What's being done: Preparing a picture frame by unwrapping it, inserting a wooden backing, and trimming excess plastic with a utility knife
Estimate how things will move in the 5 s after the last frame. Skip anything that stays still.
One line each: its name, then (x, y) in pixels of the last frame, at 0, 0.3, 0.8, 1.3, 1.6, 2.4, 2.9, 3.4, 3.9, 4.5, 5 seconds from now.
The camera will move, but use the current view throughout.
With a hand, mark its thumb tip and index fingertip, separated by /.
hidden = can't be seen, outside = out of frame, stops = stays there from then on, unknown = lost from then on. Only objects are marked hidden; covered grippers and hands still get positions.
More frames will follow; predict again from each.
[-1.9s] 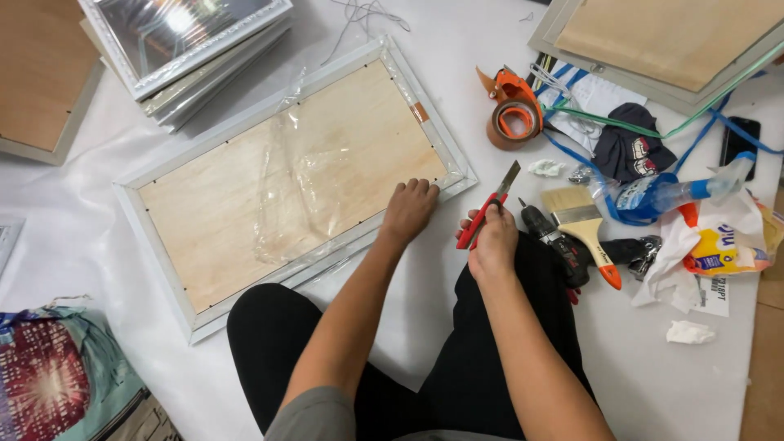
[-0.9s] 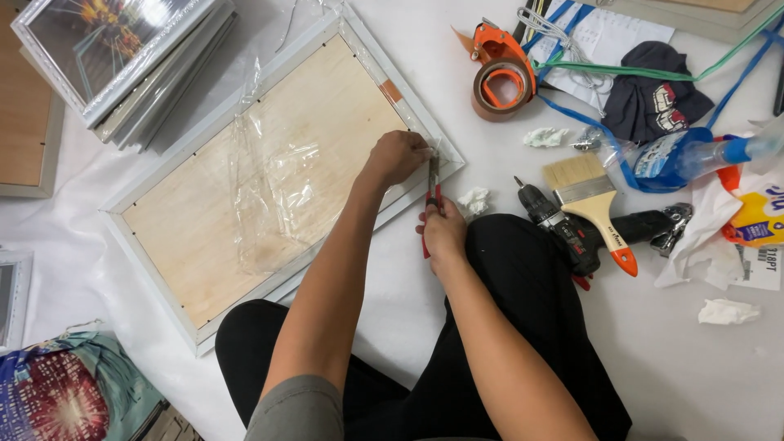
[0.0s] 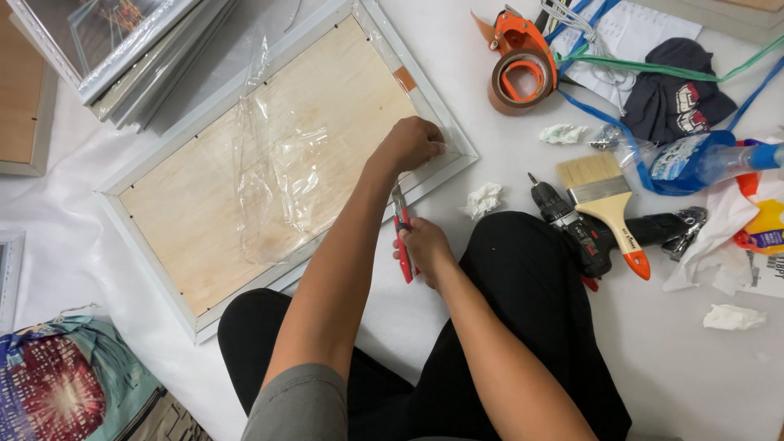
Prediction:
red utility knife: (402, 227) (413, 216) (411, 216) (404, 217) (401, 220) (387, 234) (397, 228) (391, 236) (383, 244) (348, 270) (344, 292)
clear plastic wrap: (288, 169) (287, 171) (288, 176) (285, 180) (287, 175) (279, 176) (281, 174) (280, 181) (276, 189) stops
left hand: (436, 151)/(442, 143) (421, 168)/(411, 129) (379, 193)/(376, 182) (388, 181)/(390, 177) (390, 179)/(391, 174) (393, 183)/(394, 176) (394, 179)/(394, 173) (368, 211)/(345, 173) (347, 224)/(327, 197) (352, 210)/(357, 207) (358, 214)/(357, 197)
right hand: (407, 228)/(407, 220) (415, 221)/(415, 214) (411, 217)/(409, 218) (406, 221)/(403, 221) (406, 224)/(404, 223) (388, 240)/(387, 239) (390, 236)/(389, 236) (385, 240)/(384, 246) (379, 248)/(378, 260) (347, 276)/(348, 272) (335, 297)/(341, 290)

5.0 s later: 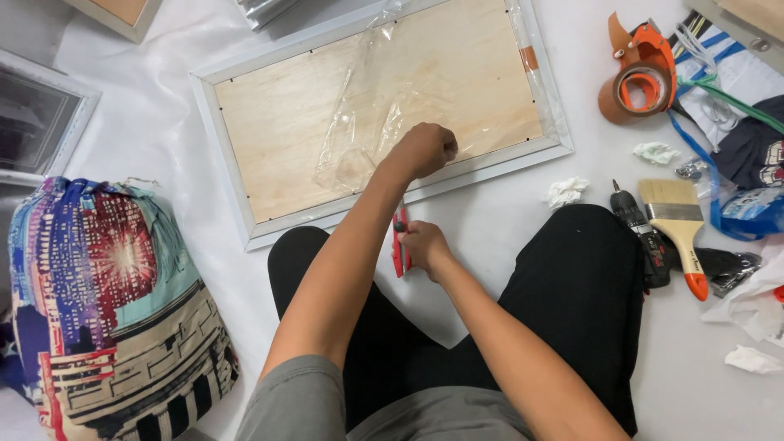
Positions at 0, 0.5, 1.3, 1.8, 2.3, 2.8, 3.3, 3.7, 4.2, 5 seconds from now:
red utility knife: (401, 233) (408, 224) (394, 214) (389, 211) (361, 231) (330, 244) (336, 242) (315, 248) (309, 245) (311, 236)
clear plastic wrap: (382, 113) (358, 123) (369, 112) (382, 109) (381, 113) (373, 117) (367, 130) (362, 130) (359, 133) (376, 122)
left hand: (449, 159)/(452, 144) (381, 211)/(352, 158) (364, 172)/(363, 166) (385, 178)/(382, 166) (386, 177)/(382, 172) (380, 176)/(381, 172) (314, 221)/(297, 186) (301, 208)/(302, 205) (295, 211)/(296, 191) (280, 215)/(280, 210)
right hand: (393, 234)/(396, 231) (405, 233)/(409, 232) (394, 225)/(392, 227) (385, 221)/(384, 224) (356, 240)/(359, 240) (333, 250)/(337, 253) (338, 257)/(342, 255) (320, 256)/(324, 254) (312, 251)/(316, 248) (317, 250)/(323, 248)

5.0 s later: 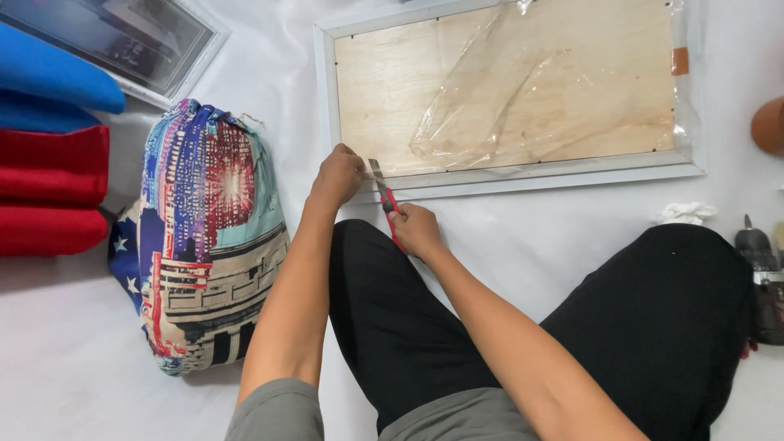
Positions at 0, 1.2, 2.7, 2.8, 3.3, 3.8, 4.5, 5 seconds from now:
red utility knife: (387, 202) (505, 258) (750, 109) (739, 113) (702, 150) (755, 55) (759, 42) (736, 38)
white picture frame with plywood backing: (505, 88) (505, 88) (500, 78) (498, 82) (460, 89) (441, 102) stops
clear plastic wrap: (484, 98) (502, 110) (481, 57) (481, 57) (481, 57) (481, 57) (481, 57) (483, 42)
left hand: (362, 176)/(363, 171) (418, 175)/(408, 173) (355, 144)/(320, 162) (353, 143)/(327, 164) (292, 108)/(274, 135) (595, 123)/(542, 78) (634, 85)/(618, 54) (624, 55)/(606, 55)
right hand: (392, 218)/(395, 217) (529, 259)/(524, 254) (721, 132)/(727, 114) (719, 126)/(730, 107) (681, 144)/(674, 152) (742, 59)/(743, 57) (761, 54)/(758, 45) (742, 52)/(741, 48)

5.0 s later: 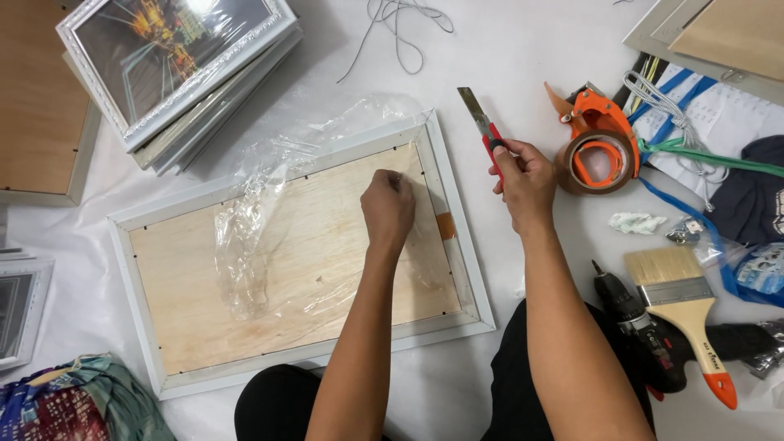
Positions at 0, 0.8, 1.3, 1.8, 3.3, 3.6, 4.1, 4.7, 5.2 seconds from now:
red utility knife: (489, 137) (459, 161) (454, 157) (452, 156) (457, 174) (461, 168) (457, 185) (462, 198) (473, 232)
clear plastic wrap: (284, 227) (293, 223) (297, 222) (299, 219) (297, 217) (300, 210) (303, 216) (304, 220) (298, 229)
left hand: (410, 183)/(400, 183) (414, 142)/(408, 144) (415, 141)/(412, 142) (411, 142)/(410, 143) (414, 141)/(401, 139) (423, 167)/(410, 173) (416, 167)/(414, 167) (429, 212)/(421, 219) (427, 210)/(425, 210)
right hand: (498, 149)/(500, 141) (471, 175)/(470, 159) (472, 173)/(471, 157) (472, 172)/(465, 154) (482, 186)/(470, 169) (483, 180)/(469, 162) (481, 197)/(465, 180) (488, 207)/(474, 189) (499, 239)/(485, 224)

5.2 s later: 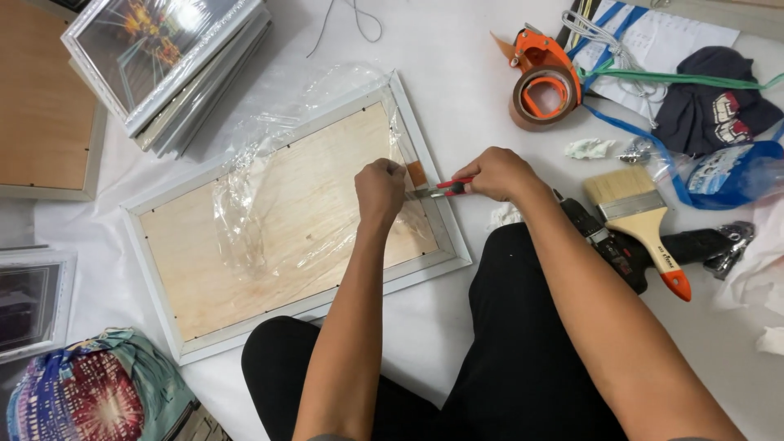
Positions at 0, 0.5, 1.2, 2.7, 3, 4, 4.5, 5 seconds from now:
red utility knife: (446, 189) (449, 193) (453, 205) (456, 204) (458, 208) (513, 152) stops
clear plastic wrap: (279, 198) (272, 203) (278, 196) (282, 189) (281, 190) (290, 210) (339, 283) (411, 287)
left hand: (401, 172)/(400, 173) (421, 177)/(382, 186) (414, 212)/(412, 213) (430, 224)/(429, 227) (430, 221)/(430, 225) (277, 237)/(274, 236) (368, 293)/(339, 237) (402, 262)/(415, 265)
right hand: (470, 192)/(457, 181) (468, 199)/(456, 185) (458, 216)/(457, 205) (465, 212)/(458, 205) (464, 216)/(454, 208) (348, 251)/(352, 248) (343, 268)/(340, 248) (386, 268)/(384, 255)

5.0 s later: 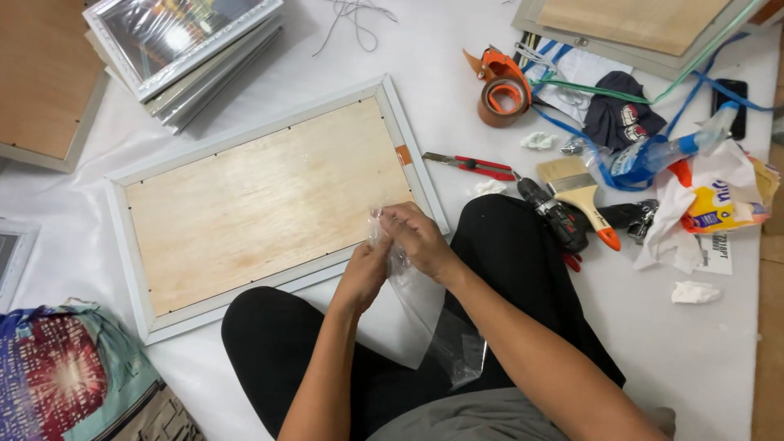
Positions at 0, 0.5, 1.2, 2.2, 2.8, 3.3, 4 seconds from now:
clear plastic wrap: (394, 251) (382, 240) (398, 213) (373, 254) (432, 215) outside outside
left hand: (387, 232)/(395, 243) (389, 237)/(365, 211) (369, 223)/(377, 222) (331, 227)/(381, 201) (353, 232)/(386, 218) (425, 242)/(386, 228) (412, 279)/(420, 211)
right hand: (378, 224)/(374, 219) (392, 245)/(378, 231) (404, 219)/(401, 214) (371, 235)/(359, 203) (437, 212)/(425, 203) outside outside

